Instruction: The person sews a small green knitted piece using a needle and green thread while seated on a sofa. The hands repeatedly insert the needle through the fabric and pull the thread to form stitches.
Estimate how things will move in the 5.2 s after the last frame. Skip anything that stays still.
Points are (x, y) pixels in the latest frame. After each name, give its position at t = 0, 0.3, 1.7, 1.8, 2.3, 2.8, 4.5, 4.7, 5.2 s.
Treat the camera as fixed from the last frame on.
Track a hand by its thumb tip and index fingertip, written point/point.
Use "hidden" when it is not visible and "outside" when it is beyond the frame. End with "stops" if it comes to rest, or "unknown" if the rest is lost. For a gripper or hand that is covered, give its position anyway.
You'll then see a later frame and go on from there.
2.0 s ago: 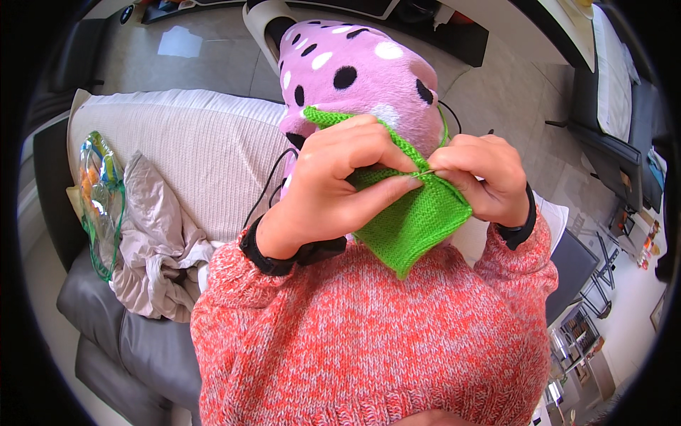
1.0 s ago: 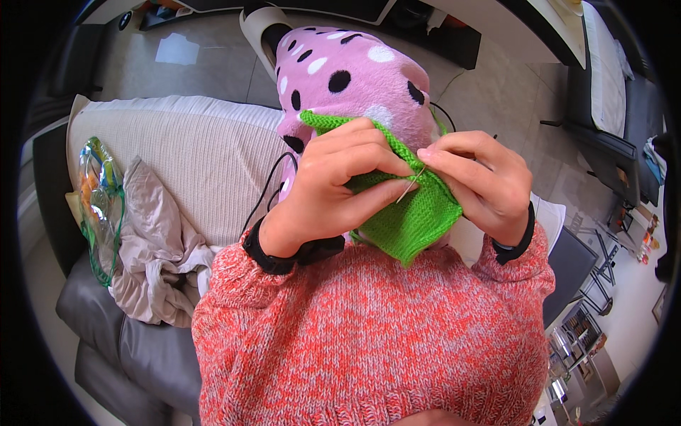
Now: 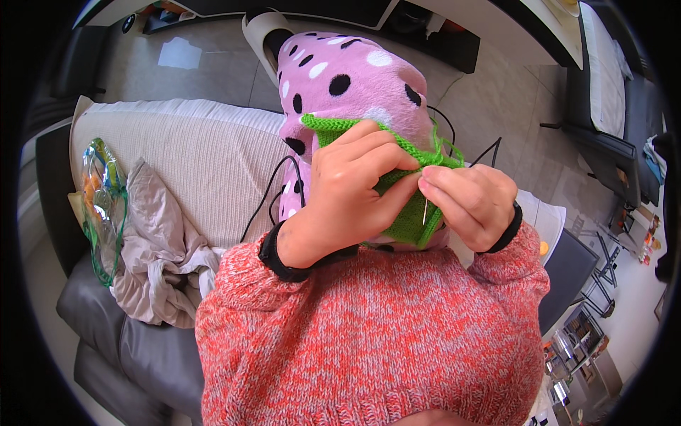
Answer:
metal sewing needle: (426, 208) (417, 203) hidden hidden hidden (433, 138) (420, 154) (413, 158) (405, 172)
green yarn thread: (438, 141) (445, 140) (459, 156) hidden hidden hidden hidden hidden (434, 128)
left hand: (407, 176)/(407, 169) (407, 169)/(404, 165) (387, 153)/(397, 140) (390, 149)/(402, 135) (399, 146)/(404, 136) (397, 150)/(400, 140) stops
right hand: (434, 201)/(423, 184) (437, 195)/(426, 184) (460, 181)/(464, 169) (428, 163)/(434, 149) (417, 157)/(420, 143) (441, 152)/(435, 144) (435, 150)/(429, 147) (427, 150)/(420, 140) (419, 159)/(420, 134)

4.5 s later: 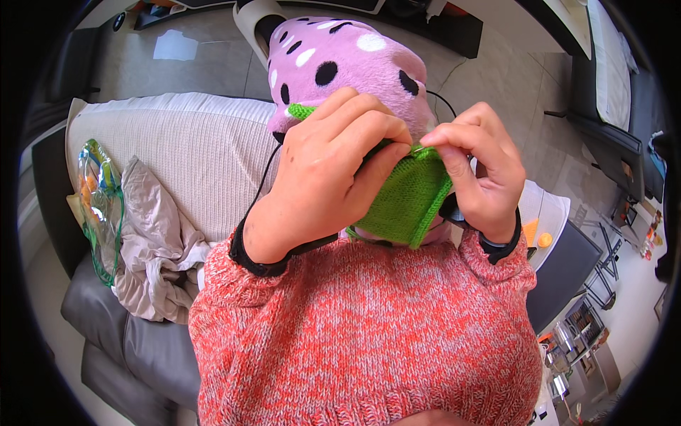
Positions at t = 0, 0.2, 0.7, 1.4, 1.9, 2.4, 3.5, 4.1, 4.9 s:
metal sewing needle: (418, 147) (410, 152) (402, 167) (581, 207) (645, 231) (415, 185) (425, 161) (422, 163) (415, 164)
green yarn thread: hidden hidden (434, 119) (496, 194) (540, 180) (441, 147) (453, 131) (439, 123) (420, 133)
left hand: (391, 147)/(396, 135) (389, 147)/(394, 138) (394, 149)/(391, 136) (389, 142)/(391, 134) (386, 153)/(387, 143) (391, 166)/(386, 159) (387, 170)/(396, 159) (388, 173)/(396, 162) (397, 171)/(400, 158)
right hand: (436, 143)/(429, 140) (426, 142)/(419, 132) (417, 153)/(418, 126) (603, 261)/(604, 256) (631, 236)/(635, 210) (416, 181)/(428, 165) (442, 162)/(442, 150) (439, 155)/(433, 151) (428, 154)/(421, 138)

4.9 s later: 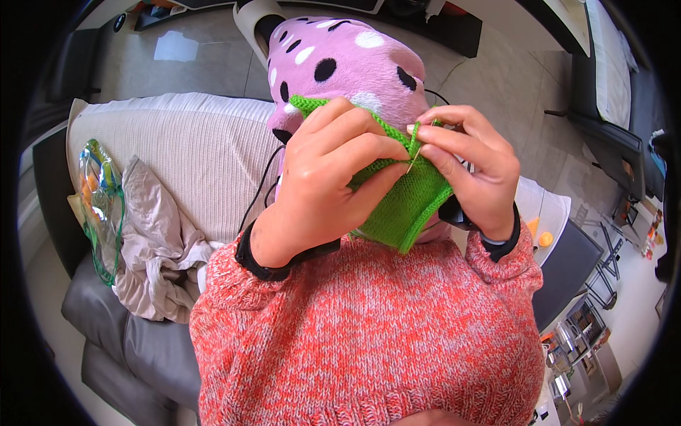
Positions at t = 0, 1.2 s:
metal sewing needle: (413, 161) (641, 275)
green yarn thread: (417, 130) (521, 194)
right hand: (426, 150)/(418, 134) (636, 277)/(631, 272)

